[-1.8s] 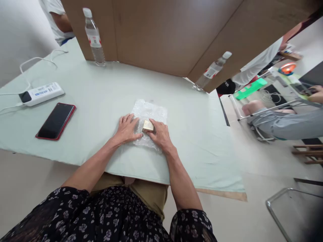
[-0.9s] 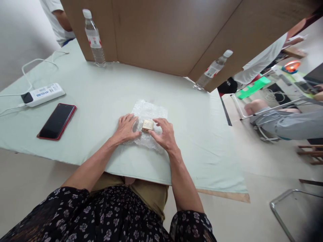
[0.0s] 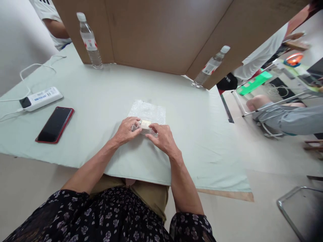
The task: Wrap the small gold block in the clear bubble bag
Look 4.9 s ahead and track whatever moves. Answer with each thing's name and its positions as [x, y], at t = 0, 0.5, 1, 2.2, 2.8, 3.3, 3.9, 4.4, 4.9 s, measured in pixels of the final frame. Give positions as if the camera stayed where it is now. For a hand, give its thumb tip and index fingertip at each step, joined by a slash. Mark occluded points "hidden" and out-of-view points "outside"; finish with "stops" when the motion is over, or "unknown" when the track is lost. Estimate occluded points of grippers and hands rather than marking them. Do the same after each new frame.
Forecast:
clear bubble bag: [147, 118] [147, 117] [149, 120] [147, 120] [147, 119] [146, 119] [146, 120] [153, 120] [153, 120]
left hand: [140, 129]/[139, 129] [141, 125]/[138, 127] [142, 126]/[138, 128] [142, 126]/[138, 128] [134, 127]/[134, 124] [132, 126]/[124, 122] [134, 125]/[132, 125] [142, 126]/[139, 126] [144, 129]/[146, 128]
right hand: [147, 132]/[148, 130] [150, 125]/[149, 125] [151, 126]/[149, 127] [143, 131]/[142, 131] [143, 131]/[142, 129] [141, 131]/[142, 129] [141, 131]/[141, 129] [141, 131]/[141, 129] [145, 131]/[143, 130]

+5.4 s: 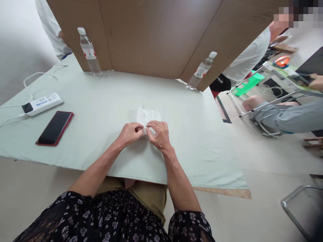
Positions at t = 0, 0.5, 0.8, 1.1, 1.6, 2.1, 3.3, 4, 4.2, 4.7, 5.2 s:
right hand: [147, 129]/[145, 128] [154, 126]/[151, 125] [158, 125]/[159, 125] [156, 129]/[157, 125] [154, 127]/[151, 125] [151, 129]/[148, 127] [153, 130]/[147, 126] [154, 130]/[147, 126] [154, 131]/[146, 126] [153, 130]/[147, 125] [154, 127]/[151, 121]

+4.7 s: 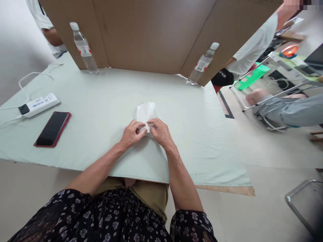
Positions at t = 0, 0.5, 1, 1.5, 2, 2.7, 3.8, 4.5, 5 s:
clear bubble bag: [146, 118] [147, 119] [145, 118] [144, 118] [144, 118] [144, 117] [147, 119] [146, 131] [145, 130]
right hand: [152, 128]/[146, 123] [153, 125]/[150, 119] [148, 128]/[145, 119] [151, 127]/[144, 119] [153, 133]/[146, 119] [150, 132]/[142, 116] [144, 113]/[146, 114] [148, 137]/[143, 128] [147, 127]/[146, 130]

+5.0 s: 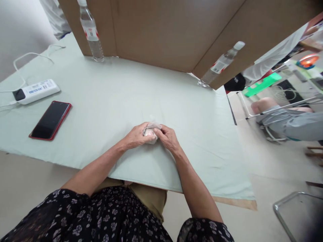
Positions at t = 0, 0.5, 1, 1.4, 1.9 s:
left hand: [154, 136]/[155, 128] [155, 132]/[154, 126] [155, 137]/[156, 132] [153, 133]/[154, 133] [150, 126]/[151, 131]
right hand: [154, 129]/[152, 132] [151, 138]/[152, 130] [154, 128]/[153, 128] [154, 129]/[152, 129] [148, 142]/[148, 130]

